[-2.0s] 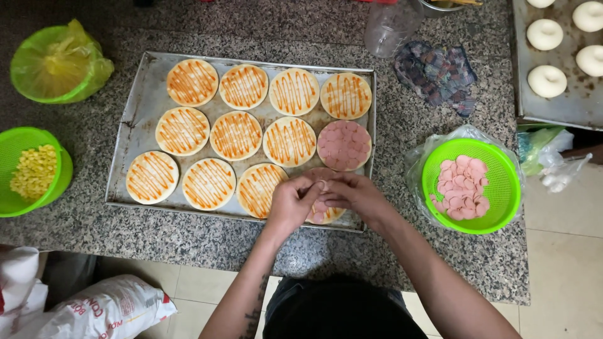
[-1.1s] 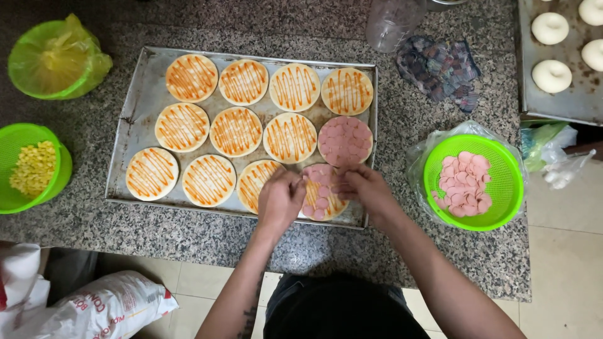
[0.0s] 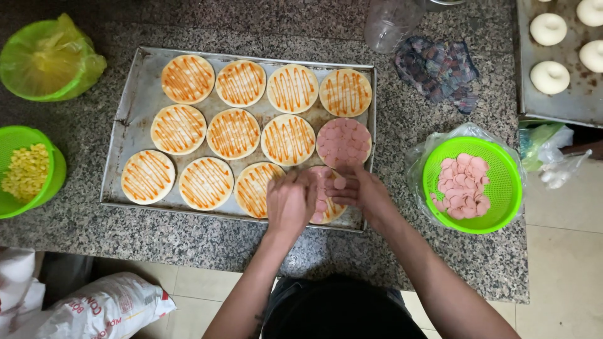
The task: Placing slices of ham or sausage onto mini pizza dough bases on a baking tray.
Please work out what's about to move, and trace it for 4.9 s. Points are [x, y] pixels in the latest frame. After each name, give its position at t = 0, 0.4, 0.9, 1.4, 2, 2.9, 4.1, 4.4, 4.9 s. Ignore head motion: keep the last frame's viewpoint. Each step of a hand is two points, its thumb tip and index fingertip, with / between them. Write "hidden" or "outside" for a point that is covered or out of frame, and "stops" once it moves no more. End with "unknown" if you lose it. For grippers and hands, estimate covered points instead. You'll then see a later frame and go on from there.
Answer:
left hand: [316, 185]/[308, 181] [314, 186]/[312, 183] [310, 200]/[305, 201] [311, 198]/[304, 195] [313, 205]/[310, 202] [309, 206]/[312, 205] [308, 193]/[305, 194] [306, 186]/[304, 190] [304, 184]/[299, 185]
right hand: [354, 160]/[336, 170] [340, 168]/[332, 171] [348, 172]/[341, 182] [343, 178]/[338, 184] [329, 206]/[334, 205] [345, 187]/[345, 186] [320, 189]/[317, 167] [330, 179]/[330, 171] [333, 178]/[333, 173]

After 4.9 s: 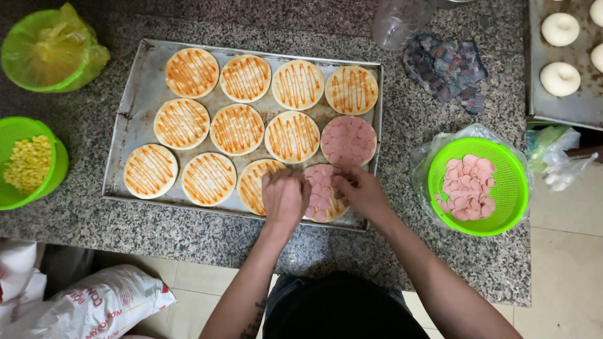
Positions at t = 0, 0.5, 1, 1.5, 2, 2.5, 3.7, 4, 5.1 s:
handful of pink sausage slices: [467, 181] [467, 181] [467, 181] [470, 179] [473, 178] hidden [370, 195] [359, 192] [347, 196]
left hand: [307, 183]/[302, 184] [318, 186]/[317, 183] [384, 195]/[380, 192] [429, 212]/[424, 204] [433, 214]/[427, 207] [435, 213]/[428, 205] [337, 189]/[330, 196] [289, 192]/[286, 200] [327, 191]/[326, 187]
right hand: [337, 178]/[337, 173] [392, 161]/[389, 157] [460, 214]/[492, 171] [469, 186]/[470, 174] [475, 182]/[467, 173] [466, 186]/[454, 186] [363, 187]/[356, 184] [356, 180]/[346, 179] [355, 175]/[341, 182]

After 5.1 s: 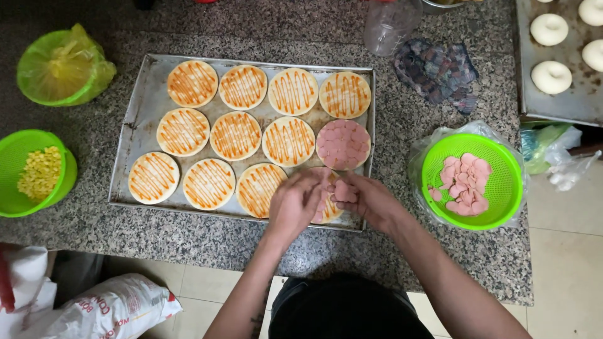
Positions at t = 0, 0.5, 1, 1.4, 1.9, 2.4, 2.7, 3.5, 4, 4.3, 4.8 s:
handful of pink sausage slices: [343, 193] [343, 194] [355, 196] [364, 194] [365, 196] [363, 196] [357, 197] [370, 197] [374, 200] [371, 201] [365, 200]
left hand: [322, 188]/[322, 185] [337, 190]/[341, 182] [321, 177]/[320, 179] [331, 179]/[326, 182] [332, 176]/[326, 162] [334, 177]/[327, 161] [356, 189]/[355, 182] [332, 192]/[329, 194] [340, 187]/[334, 188] [340, 189]/[334, 188] [348, 187]/[339, 192]
right hand: [349, 172]/[337, 181] [343, 192]/[339, 179] [358, 187]/[356, 179] [361, 188]/[357, 183] [363, 183]/[357, 184] [365, 184]/[358, 184] [360, 188]/[353, 185] [371, 180]/[364, 186] [376, 184]/[368, 189] [373, 184]/[366, 189] [369, 185]/[359, 187]

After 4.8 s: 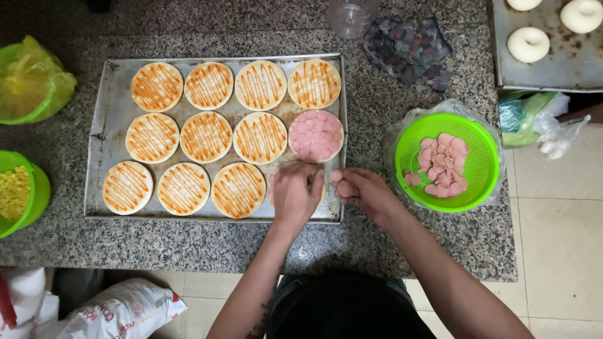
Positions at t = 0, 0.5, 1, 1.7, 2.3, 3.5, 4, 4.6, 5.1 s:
handful of pink sausage slices: [344, 186] [344, 185] [343, 184] [340, 195] [339, 192] [343, 194] [335, 193] [326, 193] [320, 193]
left hand: [324, 175]/[315, 181] [310, 182]/[307, 185] [318, 186]/[312, 181] [331, 187]/[327, 183] [315, 183]/[313, 183] [314, 195]/[307, 194] [329, 199]/[328, 191] [317, 198]/[314, 191] [310, 198]/[308, 192]
right hand: [346, 171]/[338, 174] [342, 181]/[341, 172] [344, 175]/[342, 173] [334, 177]/[334, 184] [334, 177]/[335, 182] [343, 176]/[341, 181] [333, 186]/[336, 181] [321, 186]/[324, 179] [314, 186]/[316, 179]

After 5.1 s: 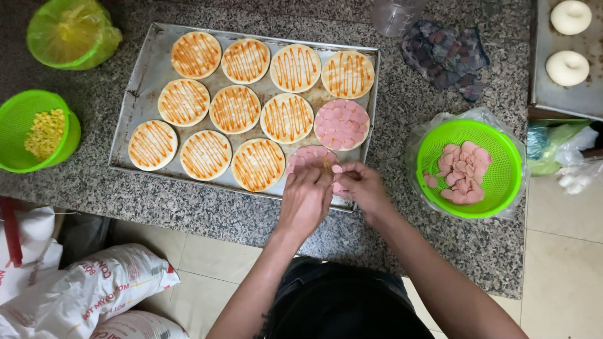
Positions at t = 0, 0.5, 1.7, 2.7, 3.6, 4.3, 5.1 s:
handful of pink sausage slices: [340, 184] [349, 179] [347, 185] [356, 173] [351, 168] [358, 171] [357, 173]
left hand: [330, 187]/[330, 180] [315, 183]/[308, 195] [318, 198]/[320, 190] [311, 153]/[313, 159] [315, 149]/[308, 151] [323, 155]/[317, 159] [329, 163]/[325, 160]
right hand: [335, 176]/[338, 170] [346, 170]/[348, 162] [346, 173]/[349, 173] [357, 172]/[357, 160] [353, 155]/[349, 155] [360, 158]/[357, 158] [357, 163]/[355, 163]

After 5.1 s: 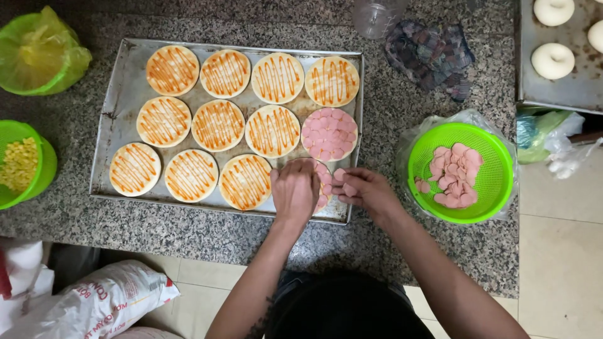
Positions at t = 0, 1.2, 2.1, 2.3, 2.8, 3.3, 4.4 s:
handful of pink sausage slices: [345, 185] [343, 187] [339, 192] [342, 187] [342, 185] [335, 187] [332, 188]
left hand: [316, 175]/[312, 172] [314, 184]/[308, 180] [311, 183]/[307, 188] [306, 188]/[304, 196] [310, 193]/[304, 191] [324, 188]/[321, 184] [324, 186]/[325, 183]
right hand: [344, 175]/[343, 173] [344, 180]/[341, 171] [337, 176]/[332, 177] [341, 178]/[334, 172] [340, 183]/[337, 172] [336, 177]/[334, 178] [331, 185]/[330, 176]

